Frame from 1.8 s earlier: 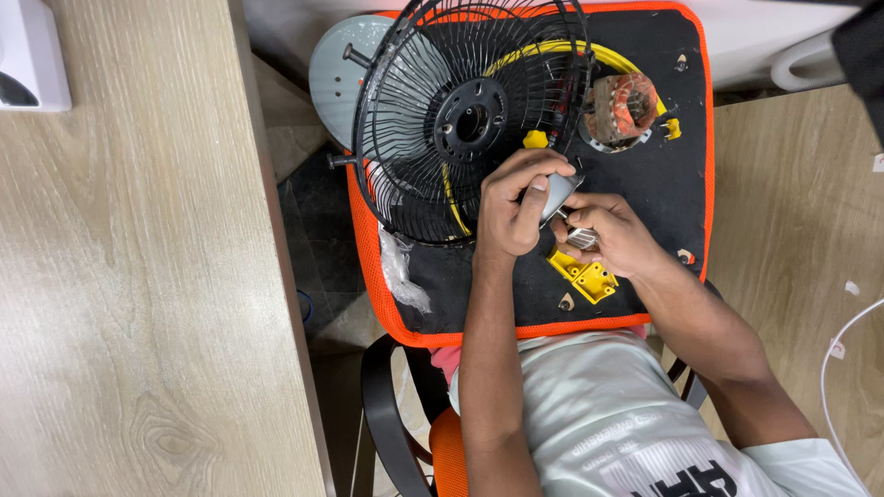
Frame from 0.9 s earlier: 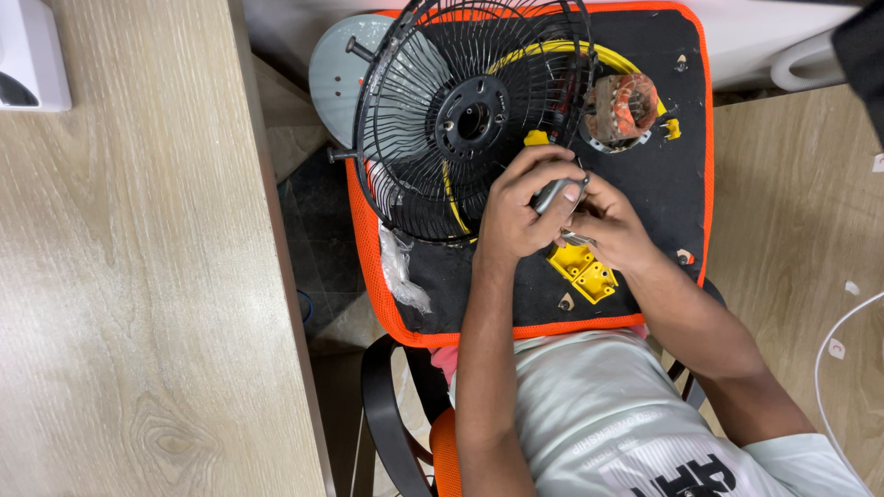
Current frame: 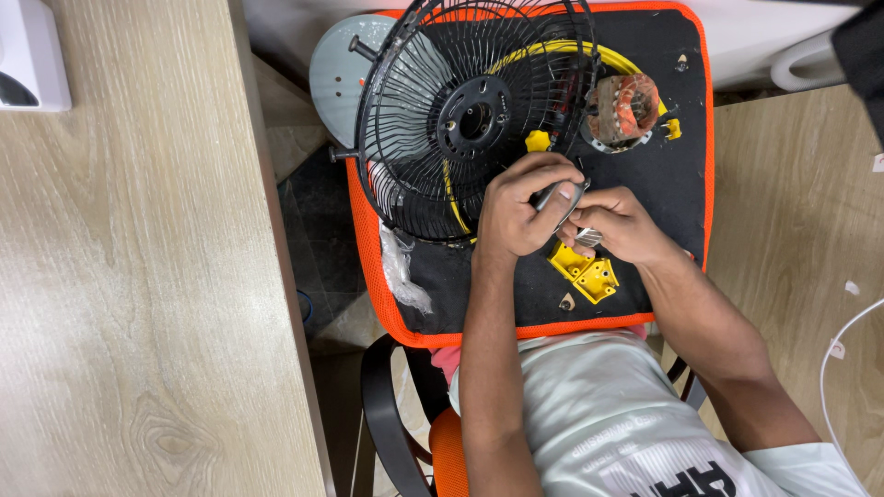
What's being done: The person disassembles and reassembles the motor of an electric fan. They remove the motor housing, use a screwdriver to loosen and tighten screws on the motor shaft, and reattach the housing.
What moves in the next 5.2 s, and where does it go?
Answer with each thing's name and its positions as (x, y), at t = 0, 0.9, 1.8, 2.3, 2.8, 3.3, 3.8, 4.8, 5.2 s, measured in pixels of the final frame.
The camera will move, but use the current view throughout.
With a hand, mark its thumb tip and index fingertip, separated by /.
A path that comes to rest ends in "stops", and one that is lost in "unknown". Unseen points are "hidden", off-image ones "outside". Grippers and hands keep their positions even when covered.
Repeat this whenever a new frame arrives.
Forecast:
gray metal motor housing: (559, 202) (558, 199) (546, 176) stops
motor rotor with shaft: (587, 237) (574, 234) (566, 209) (565, 219) (565, 220) (565, 221) (556, 215) (559, 225) (550, 226)
left hand: (570, 186)/(574, 174) (559, 179)/(569, 173) (545, 156)/(549, 145) (542, 152)/(548, 145) (536, 153)/(547, 146) stops
right hand: (577, 216)/(567, 227) (554, 227)/(551, 219) (545, 209)/(531, 204) (558, 195)/(546, 194) (546, 211)/(545, 209) (555, 193)/(536, 195) (547, 206)/(535, 212) (552, 197)/(529, 198) (540, 206)/(521, 193)

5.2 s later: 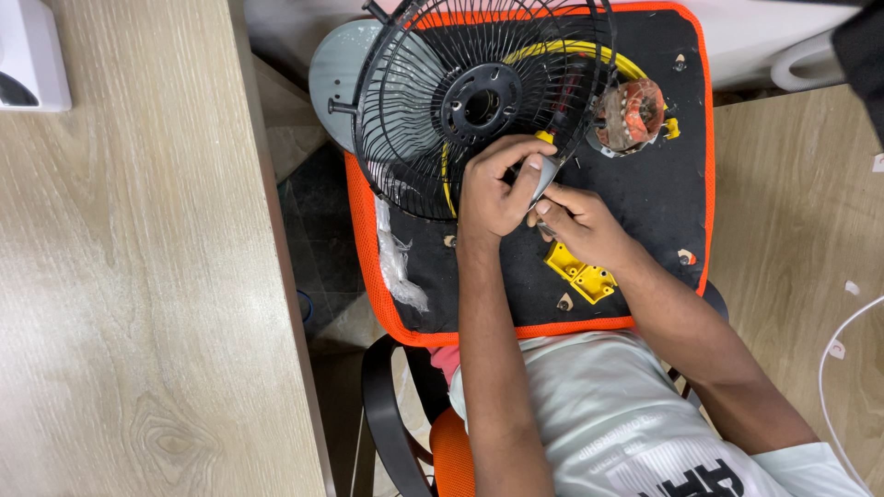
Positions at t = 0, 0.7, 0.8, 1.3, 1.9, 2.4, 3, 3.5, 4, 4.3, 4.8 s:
motor rotor with shaft: (551, 225) (570, 220) (568, 223) (576, 226) (558, 226) (567, 217) (569, 221) (569, 217) (561, 227) stops
left hand: (537, 156)/(547, 142) (566, 193)/(565, 143) (565, 192)/(568, 149) (560, 182)/(575, 157) (553, 178)/(560, 162) (557, 174)/(563, 160) (566, 171)/(567, 160) (562, 170)/(562, 152) (563, 171)/(563, 155) (561, 170)/(564, 155) (568, 174)/(573, 157)
right hand: (541, 205)/(521, 193) (575, 208)/(557, 179) (573, 216)/(553, 183) (586, 205)/(571, 223) (547, 213)/(533, 206) (540, 218)/(538, 210) (542, 220)/(537, 203) (542, 212)/(538, 213) (542, 226)/(544, 206) (545, 217)/(536, 220) (547, 225)/(551, 206)

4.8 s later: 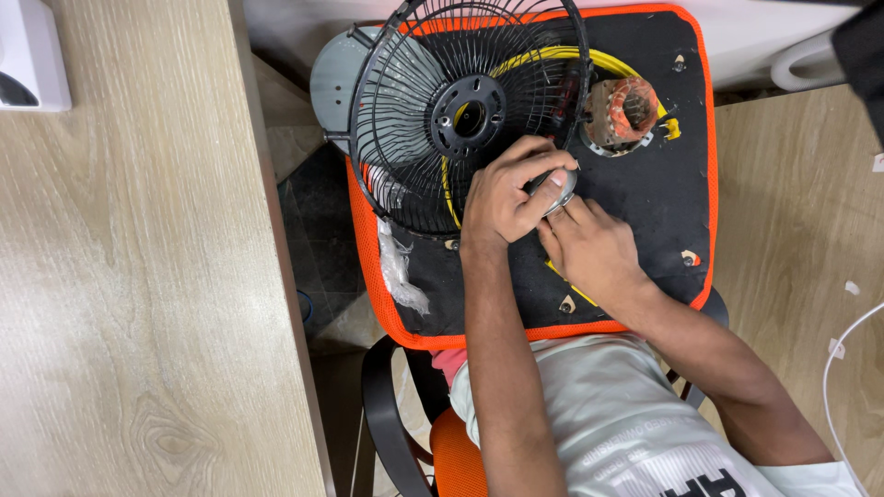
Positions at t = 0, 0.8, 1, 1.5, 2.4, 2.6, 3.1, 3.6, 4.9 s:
gray metal motor housing: (554, 188) (555, 187) (554, 182) (543, 171) (546, 162) (553, 173) (561, 179) (566, 183) (571, 193)
motor rotor with shaft: (562, 227) (564, 237) (566, 219) (565, 207) (552, 224) (550, 235) (561, 232) (591, 221) (522, 159)
left hand: (565, 176)/(570, 158) (563, 170)/(568, 155) (557, 166)/(566, 153) (566, 174)/(557, 127) (536, 163)/(529, 131) (544, 168)/(542, 141) (553, 165)/(544, 145) (569, 202)/(573, 137) (555, 177)/(561, 158)
right hand: (546, 226)/(550, 208) (556, 216)/(541, 216) (541, 224)/(540, 209) (539, 214)/(543, 178) (596, 205)/(575, 187) (607, 193)/(590, 159) (590, 183)/(567, 169) (602, 163)/(579, 173) (585, 248)/(597, 155)

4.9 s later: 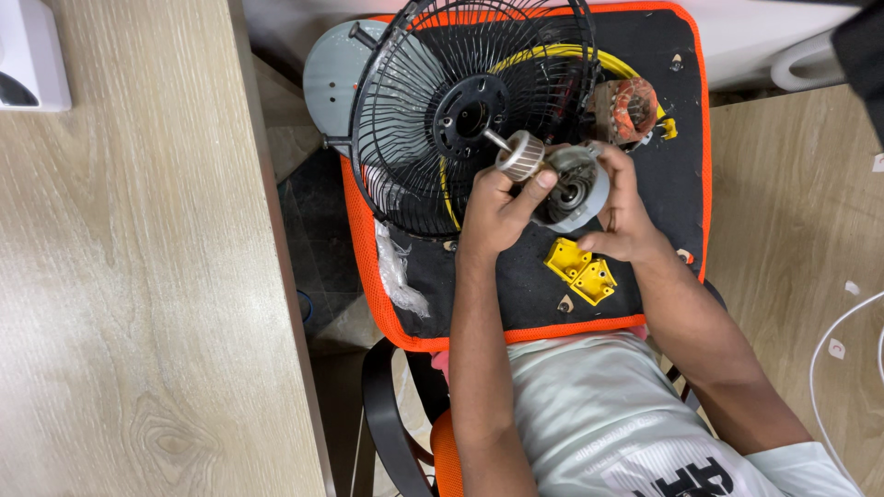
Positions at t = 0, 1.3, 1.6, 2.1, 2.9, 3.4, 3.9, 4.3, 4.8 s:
gray metal motor housing: (570, 191) (566, 172) (567, 171) (566, 171) (565, 172) (566, 170) (541, 182) (539, 190) (545, 164)
motor rotor with shaft: (521, 156) (551, 128) (551, 127) (551, 128) (550, 126) (550, 125) (538, 142) (533, 206) (544, 172)
left hand: (554, 175)/(560, 155) (589, 219)/(557, 147) (585, 213)/(554, 146) (583, 205)/(553, 157) (580, 209)/(556, 146) (580, 206)/(554, 145) (546, 182)/(539, 166) (529, 180)/(537, 171) (516, 200)/(519, 115)
right hand: (583, 246)/(596, 152) (596, 184)/(592, 151) (602, 175)/(591, 149) (595, 203)/(589, 149) (580, 217)/(592, 149) (585, 210)/(593, 149) (593, 189)/(579, 165) (546, 206)/(549, 162) (549, 185)/(554, 154)

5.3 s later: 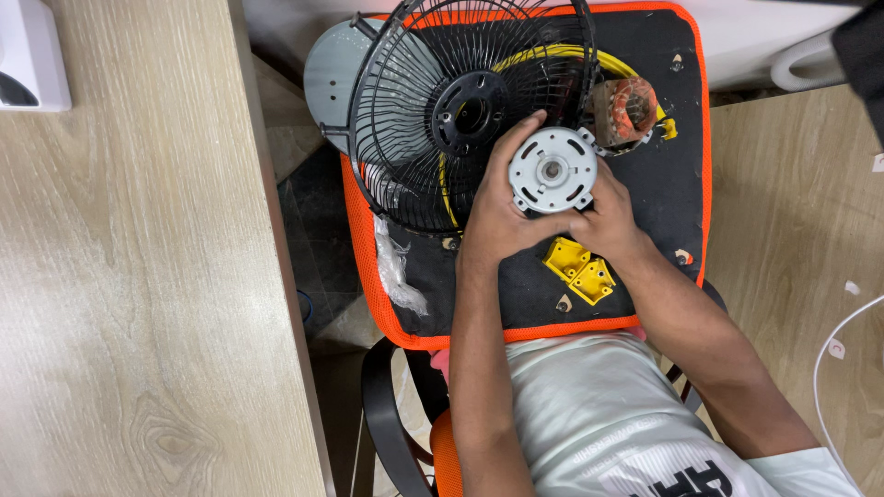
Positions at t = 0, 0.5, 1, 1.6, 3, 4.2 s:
gray metal motor housing: (552, 170) (523, 163) (531, 159) (529, 158) (546, 161) (507, 154)
motor rotor with shaft: (552, 170) (522, 158) (535, 154) (533, 151) (558, 155) (509, 149)
yellow plastic cover half: (565, 257) (565, 257) (558, 265) (559, 226) (567, 207) (572, 200)
left hand: (583, 222)/(532, 118) (561, 194)/(499, 126) (570, 190)/(503, 123) (568, 188)/(499, 123) (579, 192)/(517, 122) (552, 176)/(466, 129)
right hand: (546, 202)/(560, 161) (631, 142)/(645, 135) (541, 253)/(551, 215) (564, 229)/(561, 200) (579, 201)/(584, 185) (602, 184)/(625, 160)

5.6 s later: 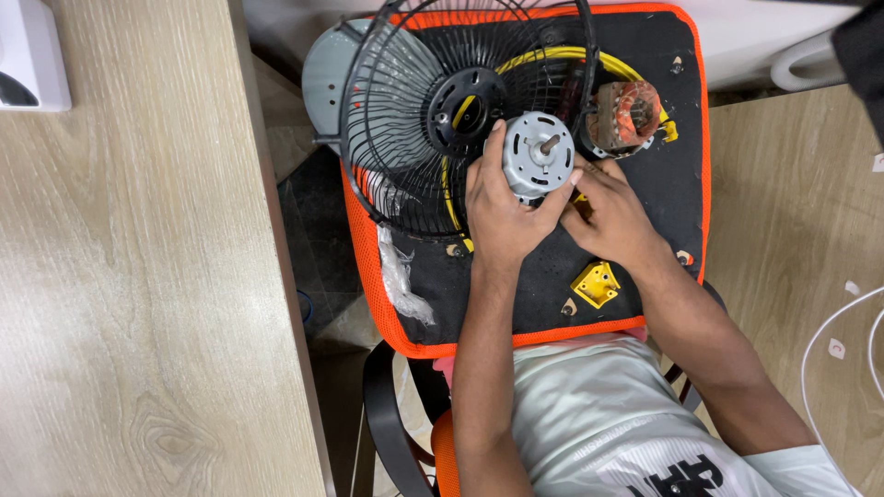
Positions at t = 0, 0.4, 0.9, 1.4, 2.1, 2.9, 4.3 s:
gray metal motor housing: (537, 153) (521, 145) (511, 147) (525, 149) (534, 133) (520, 131) (526, 142)
motor rotor with shaft: (548, 145) (528, 133) (514, 135) (534, 140) (529, 165) (516, 186) (521, 199)
yellow plastic cover half: (580, 202) (580, 202) (583, 204) (587, 223) stops
red and black screwdriver: hidden hidden (569, 138) (596, 149) (591, 168) (578, 167) (543, 169)
left hand: (575, 178)/(497, 122) (565, 167)/(483, 116) (558, 171)/(481, 116) (560, 180)/(496, 115) (544, 175)/(497, 109) (532, 186)/(470, 132) (521, 187)/(472, 115)
right hand: (567, 210)/(561, 175) (552, 206)/(553, 173) (568, 200)/(576, 183) (640, 200)/(648, 194) (631, 257)/(635, 258) (596, 194)/(597, 165) (592, 198)/(597, 199)

